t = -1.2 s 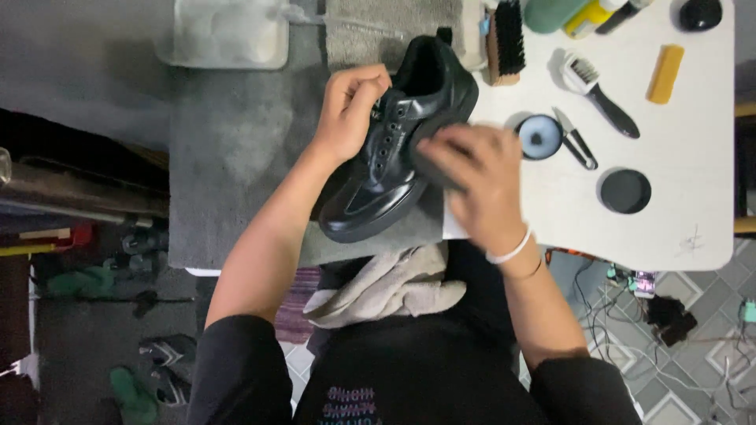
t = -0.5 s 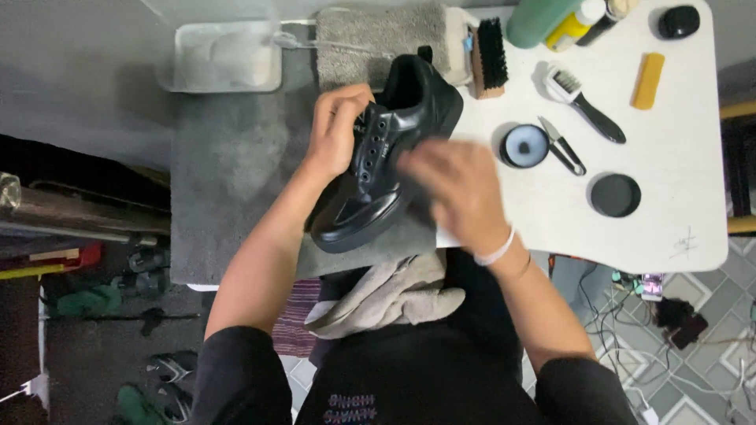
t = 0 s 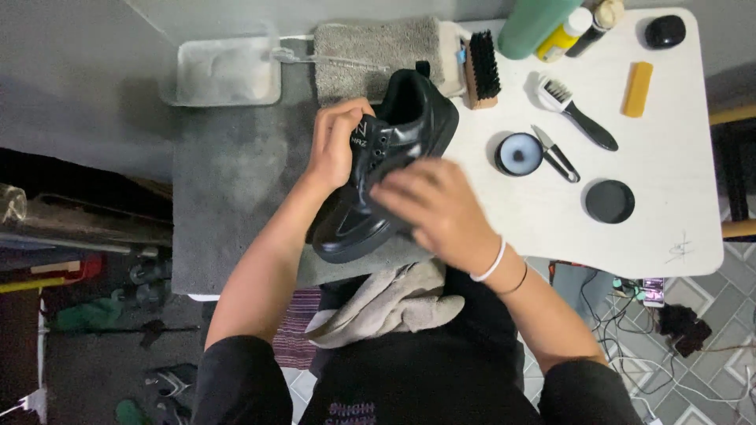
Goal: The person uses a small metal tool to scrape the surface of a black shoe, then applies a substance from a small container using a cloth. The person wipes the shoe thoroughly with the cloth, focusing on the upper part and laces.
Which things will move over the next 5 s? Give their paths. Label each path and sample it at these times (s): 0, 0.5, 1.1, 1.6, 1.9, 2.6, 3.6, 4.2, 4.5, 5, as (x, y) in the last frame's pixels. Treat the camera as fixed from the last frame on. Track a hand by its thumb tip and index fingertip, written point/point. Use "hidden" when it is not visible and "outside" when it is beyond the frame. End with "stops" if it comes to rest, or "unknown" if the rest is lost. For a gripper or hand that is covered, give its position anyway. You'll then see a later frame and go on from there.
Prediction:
round black polishing sponge: (396, 197) (411, 143) (412, 181) (420, 152) (421, 139) (392, 187) (422, 105) (373, 233) stops
left hand: (354, 108)/(365, 137) (356, 106)/(365, 140) (354, 100)/(358, 137) (360, 104)/(355, 140) (358, 102)/(348, 135) (348, 101)/(347, 131) (350, 100)/(339, 131) (356, 103)/(348, 137) (373, 106)/(358, 143) (381, 112)/(364, 152)
right hand: (410, 237)/(374, 194) (422, 149)/(392, 138) (416, 205)/(391, 168) (429, 162)/(404, 141) (430, 158)/(405, 130) (408, 211)/(373, 185) (431, 123)/(414, 92) (383, 250)/(354, 227) (383, 259)/(353, 240) (387, 236)/(358, 225)

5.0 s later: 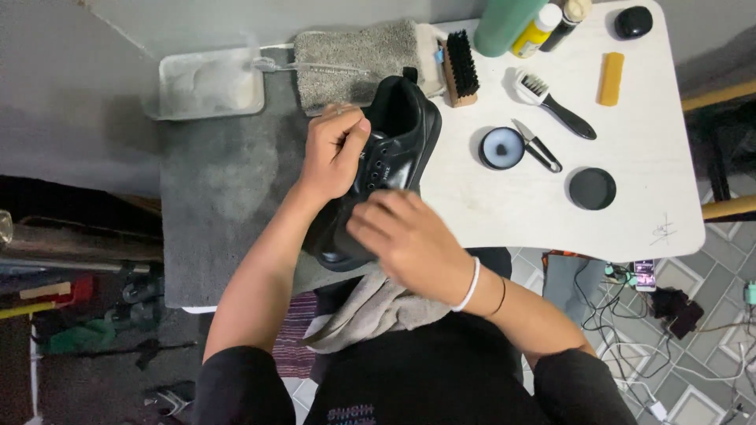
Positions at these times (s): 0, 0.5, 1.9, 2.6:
round black polishing sponge: (364, 233) (367, 235) (409, 239) (407, 237)
left hand: (365, 113)/(351, 153) (364, 112)/(348, 153) (380, 132)/(356, 156) (447, 63)/(390, 114)
right hand: (378, 235)/(349, 226) (379, 240)/(355, 232) (400, 237)/(387, 225) (412, 249)/(396, 224)

